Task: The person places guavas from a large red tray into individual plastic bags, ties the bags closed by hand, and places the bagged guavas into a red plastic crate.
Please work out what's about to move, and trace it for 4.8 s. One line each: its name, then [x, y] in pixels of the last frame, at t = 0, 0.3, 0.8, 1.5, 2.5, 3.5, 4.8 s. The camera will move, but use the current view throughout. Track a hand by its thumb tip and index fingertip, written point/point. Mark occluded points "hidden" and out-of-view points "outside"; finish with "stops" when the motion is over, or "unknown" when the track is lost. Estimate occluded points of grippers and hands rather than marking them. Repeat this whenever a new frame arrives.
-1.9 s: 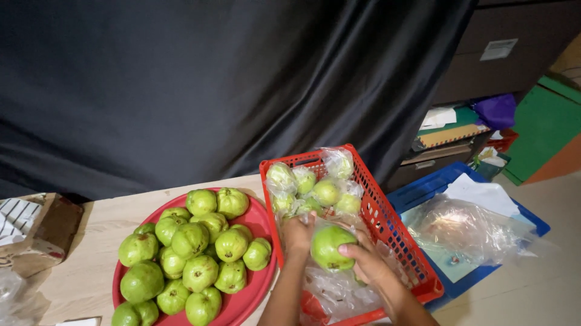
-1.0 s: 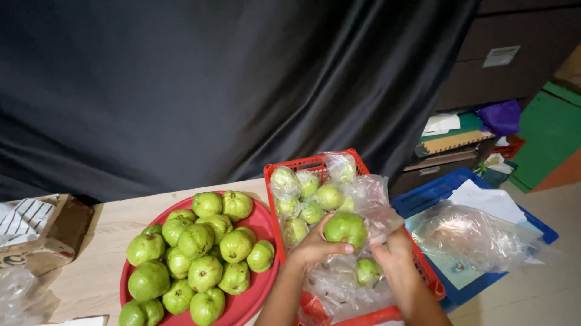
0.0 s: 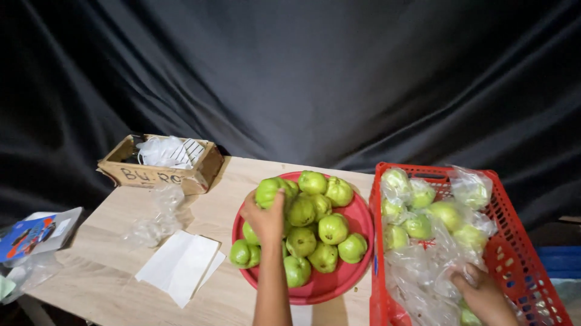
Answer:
medium green guava: [395, 182] [395, 182] [395, 182] [396, 179] [438, 272] [434, 267] [435, 238]
clear plastic bag: [449, 263] [445, 261] [436, 261] [436, 261] hidden hidden hidden
clear plastic bag: [395, 187] [395, 187] [395, 187] [406, 185] [458, 251] [444, 250] [479, 241]
left hand: [282, 190]/[259, 189] [271, 192]/[251, 196] [282, 188]/[251, 181] [406, 171]/[401, 175] [452, 231]/[438, 249] [439, 236]/[413, 237] [414, 221]/[422, 233]
right hand: [451, 276]/[451, 272] [449, 274]/[458, 272] [465, 255]/[484, 239] [434, 254]/[445, 233] [440, 254]/[457, 246] [452, 239]/[454, 239] [430, 252]/[447, 223]

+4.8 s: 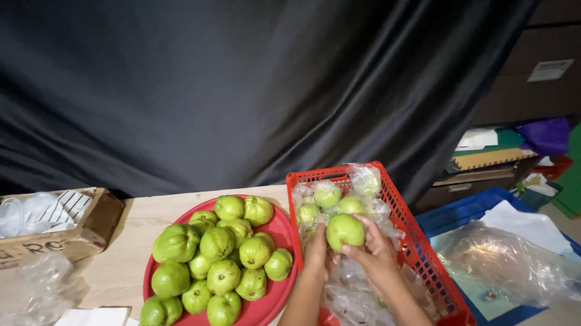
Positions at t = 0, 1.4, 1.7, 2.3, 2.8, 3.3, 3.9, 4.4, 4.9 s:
medium green guava: [345, 233] [196, 324] outside [195, 314] stops
small round green guava: [308, 214] [308, 214] [308, 214] [308, 214] [309, 215] [364, 233] [356, 249] [360, 253] [349, 267]
clear plastic bag: [377, 226] [360, 243] [360, 246] [358, 256] [358, 246] hidden hidden hidden hidden
clear plastic bag: [308, 210] [308, 210] [308, 210] [308, 210] [305, 201] [362, 224] [356, 236] [362, 238] [354, 246]
left hand: [328, 221]/[337, 230] outside/[181, 318] outside [296, 247]/[298, 233] [317, 210]/[319, 210] [353, 213]/[355, 207] [353, 230]/[350, 234] [355, 235]/[354, 240] [353, 230]/[347, 253]
right hand: [341, 249]/[351, 217] [355, 262]/[350, 254] [362, 258]/[367, 257] [334, 290]/[341, 283] [342, 258]/[347, 261] [353, 245]/[373, 215] [359, 243]/[361, 234] [374, 235]/[370, 233] [355, 248]/[359, 252]

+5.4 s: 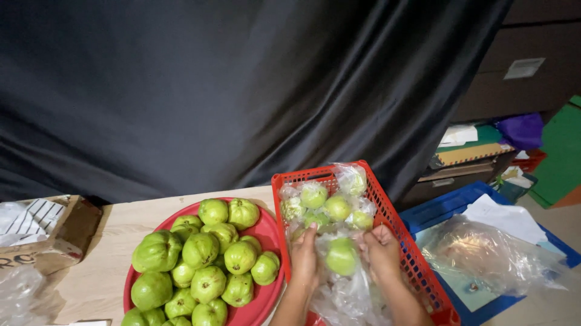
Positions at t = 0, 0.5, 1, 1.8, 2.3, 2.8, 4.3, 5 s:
small round green guava: [341, 256] [326, 254] [329, 254] [347, 258] [338, 242] [307, 219] [262, 228] [262, 228]
pale guava in clear bag: [352, 181] [352, 181] [352, 181] [352, 181] [352, 181] [352, 181] [352, 181] [341, 195]
clear plastic bag: [338, 248] [324, 242] [326, 260] [348, 240] [364, 240] [342, 245] [347, 246] [342, 249]
left hand: [314, 224]/[314, 234] [319, 231]/[308, 225] [316, 239]/[311, 238] [355, 256]/[333, 235] [333, 233]/[332, 230] [305, 219]/[297, 208] [340, 183]/[332, 190] [335, 182]/[336, 184]
right hand: [366, 237]/[367, 241] [338, 250]/[339, 229] [332, 262]/[337, 235] [363, 235]/[360, 238] [380, 234]/[379, 221] [340, 263]/[332, 251] [333, 274]/[331, 258] [358, 240]/[370, 218]

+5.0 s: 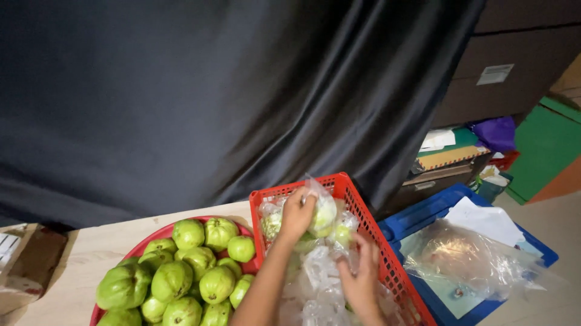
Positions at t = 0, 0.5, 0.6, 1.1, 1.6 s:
pale guava in clear bag: [320, 210] [322, 269] [324, 271] [317, 281] [317, 283]
left hand: [314, 196]/[315, 198] [319, 242]/[301, 244] [323, 251]/[308, 256] [315, 255]/[302, 275] [319, 258]/[310, 279]
right hand: [339, 258]/[350, 234] [331, 257]/[338, 268] [331, 256]/[336, 267] [317, 273]/[325, 262] [321, 257]/[323, 270]

